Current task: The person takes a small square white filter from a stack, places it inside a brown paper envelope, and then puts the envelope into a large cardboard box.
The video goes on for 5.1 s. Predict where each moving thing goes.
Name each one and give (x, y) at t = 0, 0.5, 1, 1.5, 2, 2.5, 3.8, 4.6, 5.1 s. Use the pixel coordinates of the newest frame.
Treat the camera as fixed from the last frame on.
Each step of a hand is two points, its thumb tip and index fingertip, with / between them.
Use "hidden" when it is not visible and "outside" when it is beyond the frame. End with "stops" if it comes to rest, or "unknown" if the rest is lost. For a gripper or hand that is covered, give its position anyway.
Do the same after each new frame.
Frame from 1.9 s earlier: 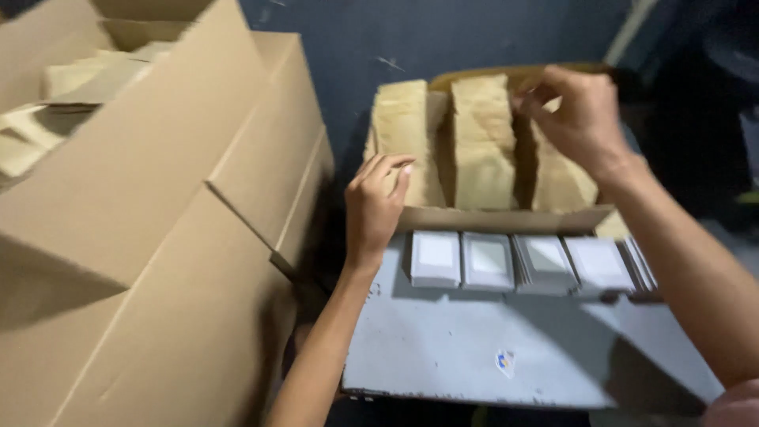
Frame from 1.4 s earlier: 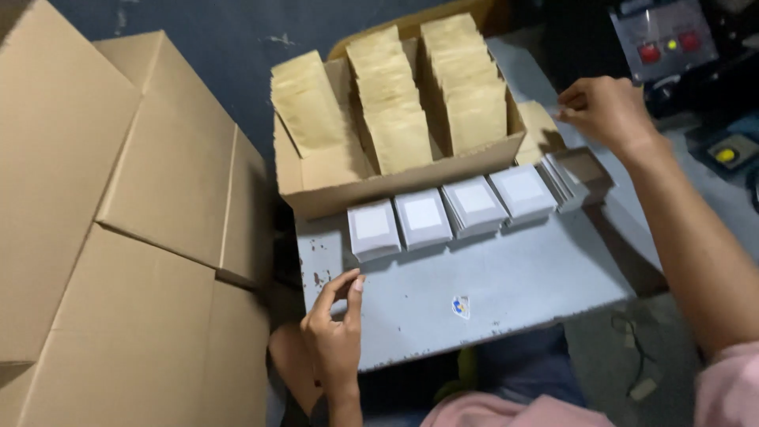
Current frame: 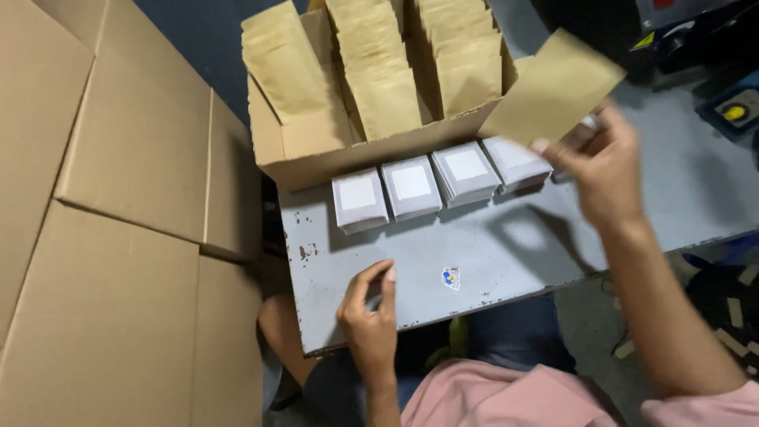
brown paper envelope: (553, 93) (410, 246) (383, 254) (426, 285) (392, 261) (393, 260) (401, 262) (412, 251) (408, 252)
left hand: (392, 277)/(389, 265) (396, 264)/(397, 271) (363, 265)/(363, 267) (385, 281)/(358, 243) (359, 267)/(328, 246) (375, 270)/(339, 247) (373, 273)/(368, 270) (386, 276)/(377, 260) (353, 283)/(320, 253)
right hand: (534, 146)/(560, 97) (433, 255)/(436, 236) (425, 265)/(422, 236) (442, 248)/(435, 250) (431, 260)/(428, 225) (431, 261)/(438, 241) (435, 261)/(423, 252) (446, 238)/(428, 244) (425, 287)/(417, 255)

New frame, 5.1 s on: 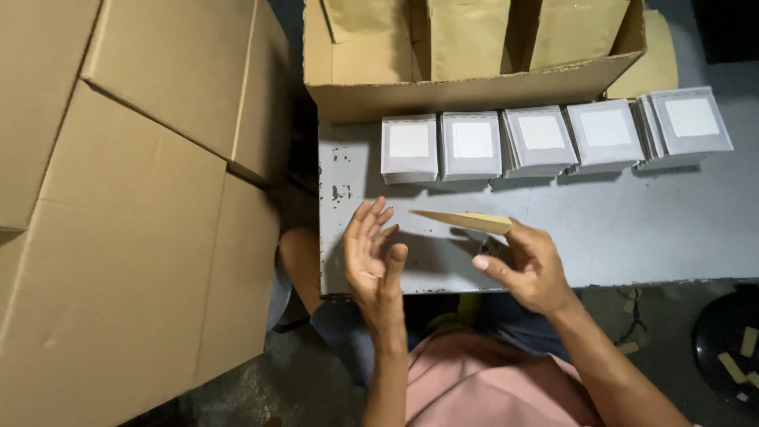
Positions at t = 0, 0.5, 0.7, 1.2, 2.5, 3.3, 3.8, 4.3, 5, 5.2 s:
brown paper envelope: (465, 221) (397, 239) (394, 233) (342, 219) (351, 220) (390, 219) (388, 219) (390, 220) (408, 226) (413, 227)
square white filter: (409, 144) (409, 144) (409, 144) (409, 144) (466, 225) (457, 238) (448, 243) (449, 242) hidden hidden
left hand: (403, 244)/(366, 201) (401, 259)/(357, 199) (403, 251)/(353, 198) (336, 229)/(308, 205) (347, 229)/(320, 202) (414, 236)/(352, 193) (405, 229)/(356, 194) (408, 237)/(360, 194) (431, 251)/(382, 190) (430, 251)/(390, 190)
right hand: (471, 261)/(470, 225) (412, 320)/(407, 250) (405, 321)/(401, 247) (420, 188)/(410, 172) (449, 230)/(462, 221) (439, 238)/(453, 225) (442, 241)/(441, 233) (442, 243)/(443, 229) (433, 249)/(427, 237) (435, 246)/(424, 233)

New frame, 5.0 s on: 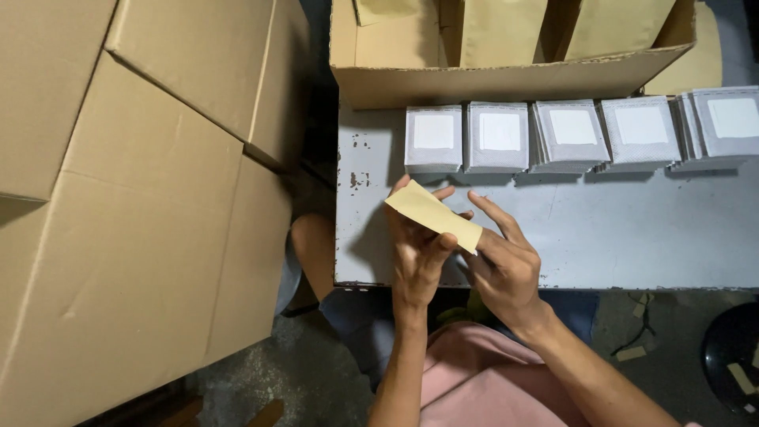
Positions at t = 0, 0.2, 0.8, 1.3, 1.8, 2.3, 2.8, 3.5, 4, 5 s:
brown paper envelope: (434, 216) (438, 217) (434, 219) (421, 224) (467, 236) (459, 236) (475, 240) (478, 212) (472, 44) outside
left hand: (459, 242)/(406, 178) (457, 243)/(414, 178) (447, 240)/(409, 178) (389, 233)/(410, 193) (417, 230)/(402, 201) (432, 238)/(419, 230) (441, 262)/(430, 252) (450, 203)/(452, 196) (422, 25)/(407, 11) outside/(360, 7)
right hand: (457, 241)/(452, 228) (459, 238)/(449, 224) (454, 244)/(456, 230) (451, 253)/(487, 207) (480, 226)/(482, 224) (483, 218)/(474, 223) (499, 225)/(496, 231) (535, 205)/(534, 189) outside outside

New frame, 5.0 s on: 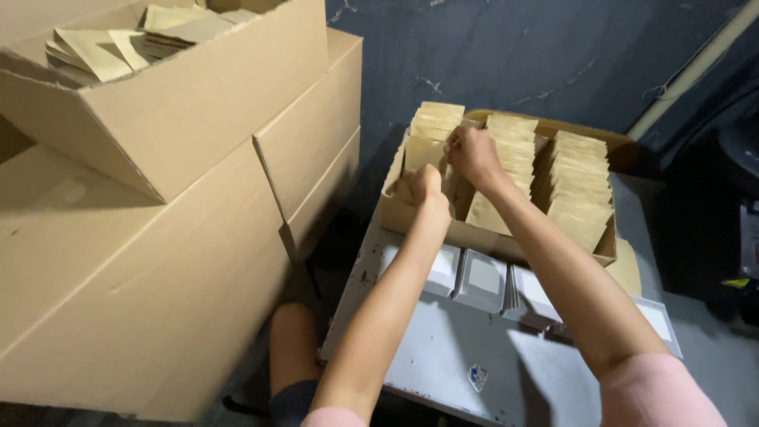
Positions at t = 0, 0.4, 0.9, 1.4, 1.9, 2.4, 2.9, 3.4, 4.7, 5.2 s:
brown paper envelope: (425, 158) (422, 158) (426, 159) (438, 167) stops
brown paper envelope: (625, 268) (625, 268) (625, 268) (625, 268) (628, 269) (657, 248) (540, 293) (452, 322) (443, 333) (440, 331)
left hand: (428, 168)/(412, 169) (427, 169)/(415, 171) (440, 160)/(440, 159) (358, 226)/(362, 215) (421, 316)/(419, 304) (425, 320)/(425, 307) (444, 327)/(433, 305) (432, 327)/(430, 339) (412, 325)/(413, 312) (407, 325)/(410, 321)
right hand: (449, 150)/(448, 146) (449, 154)/(448, 145) (480, 128)/(475, 122) (662, 196)/(667, 194) (616, 278)/(649, 268) (673, 258)/(679, 249) (537, 330)/(543, 318) (481, 332)/(482, 329) (485, 348)/(507, 330) (479, 349)/(485, 334)

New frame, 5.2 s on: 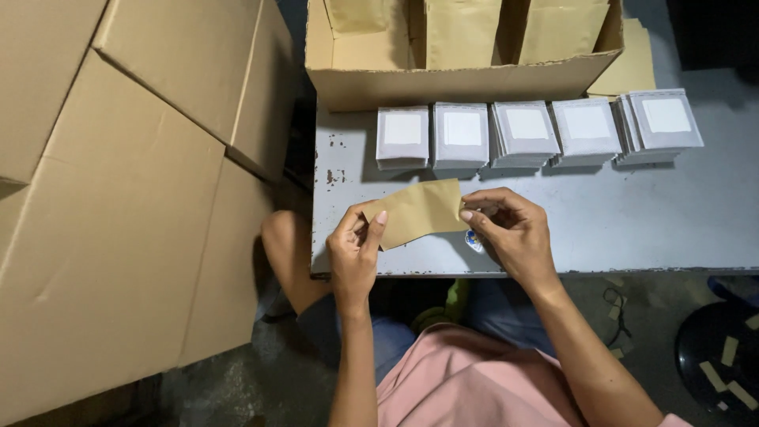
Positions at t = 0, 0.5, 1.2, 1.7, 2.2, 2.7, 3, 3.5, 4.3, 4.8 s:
left hand: (377, 217)/(381, 211) (374, 216)/(378, 213) (401, 228)/(392, 223) (410, 228)/(400, 224) (413, 229)/(398, 229) (400, 222)/(399, 218) (399, 224)/(393, 215) (380, 215)/(389, 217) (403, 216)/(390, 187) (365, 204)/(375, 187)
right hand: (460, 218)/(463, 200) (453, 217)/(453, 200) (449, 227)/(453, 214) (443, 229)/(445, 216) (443, 227)/(436, 213) (457, 206)/(451, 205) (453, 221)/(455, 208) (459, 217)/(444, 222) (467, 205)/(454, 214) (446, 228)/(442, 206)

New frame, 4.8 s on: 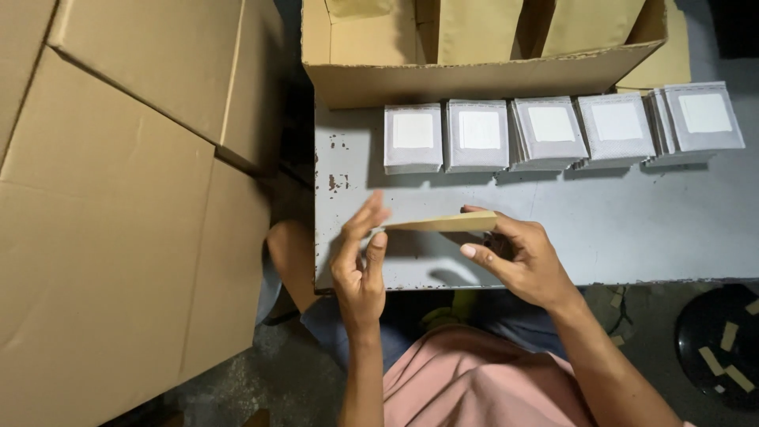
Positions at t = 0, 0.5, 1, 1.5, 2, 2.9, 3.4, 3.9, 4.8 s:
brown paper envelope: (439, 222) (404, 229) (334, 205) (322, 213) (322, 209) (351, 208) (359, 209) (379, 207) (387, 207)
square white filter: (413, 134) (413, 134) (413, 134) (413, 134) (399, 134) (443, 230) (442, 231) (451, 233) hidden
left hand: (379, 231)/(389, 209) (413, 273)/(374, 208) (349, 225)/(308, 193) (341, 223)/(284, 204) (343, 220)/(296, 198) (367, 223)/(316, 192) (376, 229)/(323, 187) (416, 234)/(330, 182) (413, 235)/(348, 173)
right hand: (465, 250)/(460, 225) (425, 307)/(426, 241) (423, 263)/(416, 235) (397, 174)/(378, 156) (410, 167)/(394, 151) (440, 240)/(450, 235) (440, 240)/(445, 233) (440, 233)/(452, 225) (446, 236)/(432, 229)

